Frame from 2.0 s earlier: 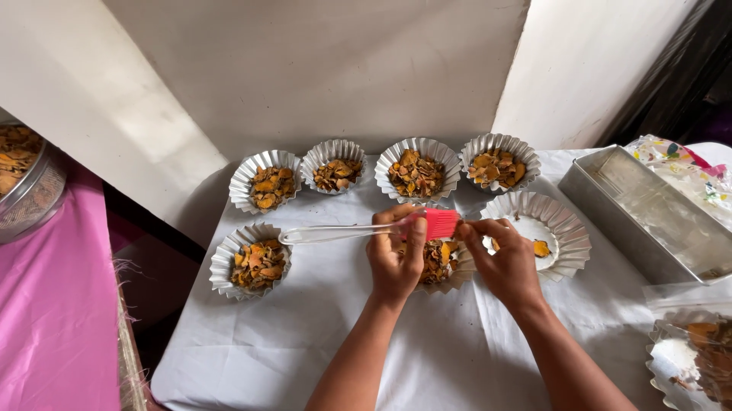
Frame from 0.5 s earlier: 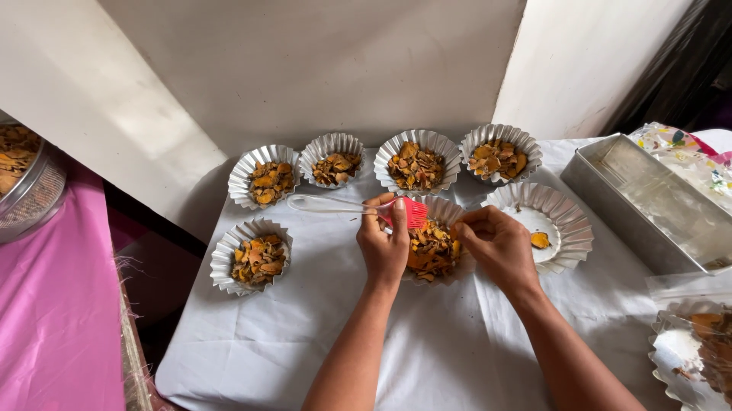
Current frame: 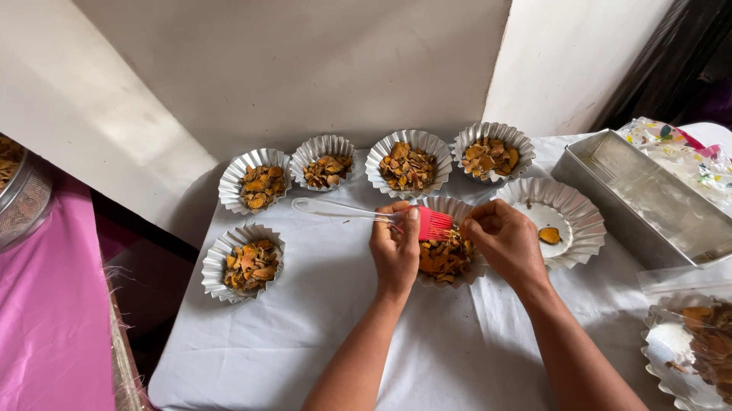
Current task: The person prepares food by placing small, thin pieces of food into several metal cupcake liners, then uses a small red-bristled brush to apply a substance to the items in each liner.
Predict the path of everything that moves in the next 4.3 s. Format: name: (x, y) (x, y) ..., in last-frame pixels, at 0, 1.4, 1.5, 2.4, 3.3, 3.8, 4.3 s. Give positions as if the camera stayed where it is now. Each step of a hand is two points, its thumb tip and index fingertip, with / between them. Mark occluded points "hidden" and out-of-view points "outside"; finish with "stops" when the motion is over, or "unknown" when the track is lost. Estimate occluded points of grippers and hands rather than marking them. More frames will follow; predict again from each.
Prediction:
red silicone brush with clear handle: (383, 217) (384, 214) (383, 218) (389, 221) (420, 236) (383, 224) (379, 228)
dried orange slice: hidden hidden hidden hidden (466, 229) (494, 222) (523, 216)
left hand: (413, 213)/(407, 208) (414, 210)/(408, 203) (413, 213)/(407, 206) (421, 213)/(415, 204) (439, 227)/(434, 217) (414, 211)/(407, 202) (418, 215)/(411, 206)
right hand: (463, 223)/(469, 218) (455, 238)/(458, 231) (459, 230)/(457, 228) (474, 245)/(458, 230) (473, 228)/(466, 217) (474, 230)/(480, 218) (459, 241)/(457, 232)

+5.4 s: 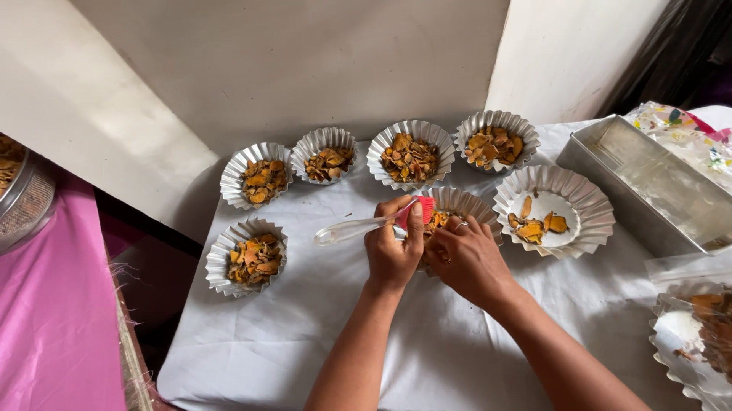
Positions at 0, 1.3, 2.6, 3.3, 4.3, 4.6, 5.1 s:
red silicone brush with clear handle: (383, 220) (395, 220) (389, 219) (409, 220) (382, 225) (395, 223) (381, 218)
dried orange slice: hidden hidden hidden hidden (454, 221) (483, 203) hidden
left hand: (416, 206)/(411, 198) (426, 206)/(418, 197) (420, 204)/(415, 196) (437, 214)/(434, 208) (422, 211)/(416, 204) (431, 214)/(428, 207) (416, 204)/(410, 196)
right hand: (430, 258)/(437, 255) (446, 252)/(455, 249) (447, 263)/(462, 262) (473, 226)/(482, 222) (456, 223)/(453, 220) (485, 202)/(482, 197) (449, 247)/(448, 236)

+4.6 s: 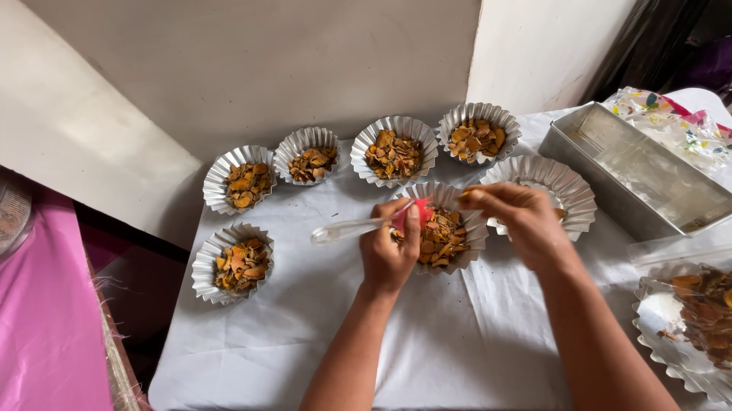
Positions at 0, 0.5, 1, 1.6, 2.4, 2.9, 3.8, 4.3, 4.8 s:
red silicone brush with clear handle: (380, 221) (366, 217) (352, 223) (379, 215) (373, 213) (362, 217) (366, 217) (406, 218) (370, 214)
left hand: (415, 210)/(412, 204) (399, 201)/(394, 194) (395, 203)/(383, 193) (409, 206)/(403, 196) (407, 200)/(399, 191) (396, 201)/(389, 192) (400, 197)/(393, 189) (434, 219)/(428, 214) (401, 199)/(397, 193)
right hand: (469, 195)/(466, 190) (437, 242)/(435, 231) (447, 213)/(447, 209) (520, 202)/(524, 211) (439, 229)/(441, 231) (483, 202)/(482, 196) (435, 244)/(438, 236) (457, 207)/(460, 203) (463, 210)/(462, 203)

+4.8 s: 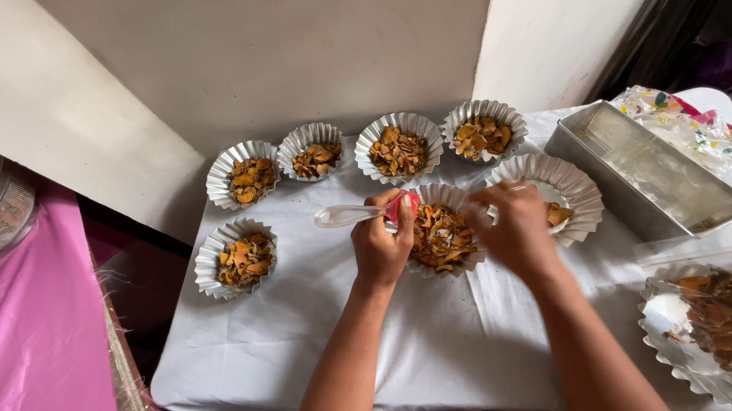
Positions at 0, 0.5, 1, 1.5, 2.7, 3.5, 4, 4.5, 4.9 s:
red silicone brush with clear handle: (373, 211) (370, 210) (369, 211) (371, 212) (378, 212) (394, 224) (385, 221) (373, 216) (374, 216)
left hand: (405, 197)/(401, 191) (405, 196)/(398, 191) (402, 195)/(393, 186) (406, 194)/(398, 186) (411, 201)/(403, 189) (436, 214)/(428, 205) (424, 204)/(416, 195) (410, 197)/(401, 189) (412, 198)/(404, 189)
right hand: (467, 209)/(465, 202) (433, 233)/(433, 230) (488, 198)/(488, 190) (452, 217)/(444, 211) (494, 207)/(512, 189) (458, 214)/(459, 220) (492, 204)/(499, 202) (434, 237)/(425, 229) (441, 230)/(442, 227)

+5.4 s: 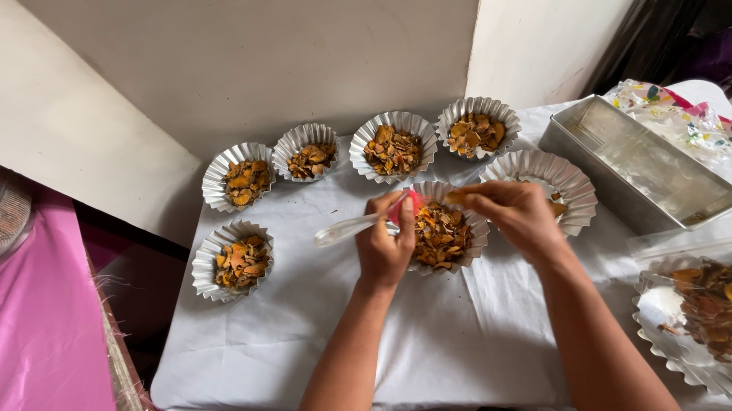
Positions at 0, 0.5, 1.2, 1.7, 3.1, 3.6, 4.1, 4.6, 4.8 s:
red silicone brush with clear handle: (375, 217) (365, 213) (360, 222) (366, 209) (370, 210) (367, 210) (370, 211) (377, 206) (367, 198)
left hand: (410, 202)/(404, 195) (398, 196)/(389, 187) (405, 210)/(396, 200) (400, 200)/(393, 191) (404, 198)/(397, 191) (403, 196)/(394, 189) (411, 207)/(402, 199) (418, 204)/(411, 202) (403, 197)/(397, 194)
right hand: (463, 197)/(457, 195) (450, 248)/(460, 241) (449, 200)/(445, 207) (530, 190)/(524, 202) (463, 195)/(459, 193) (449, 241)/(461, 236) (445, 217)/(445, 211) (455, 200)/(450, 198) (505, 193)/(506, 185)

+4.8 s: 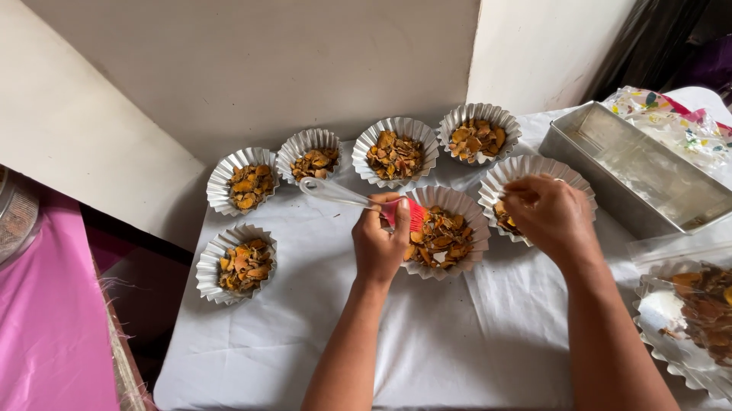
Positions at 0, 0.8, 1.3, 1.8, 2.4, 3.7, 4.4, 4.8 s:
red silicone brush with clear handle: (368, 203) (381, 204) (378, 215) (373, 211) stops
right hand: (505, 198)/(506, 191) (435, 237)/(441, 238) (474, 199)/(470, 202) (447, 245)/(448, 230) (448, 243)/(448, 230) (424, 261)/(427, 257) (479, 200)/(484, 202) (463, 241)/(471, 239)

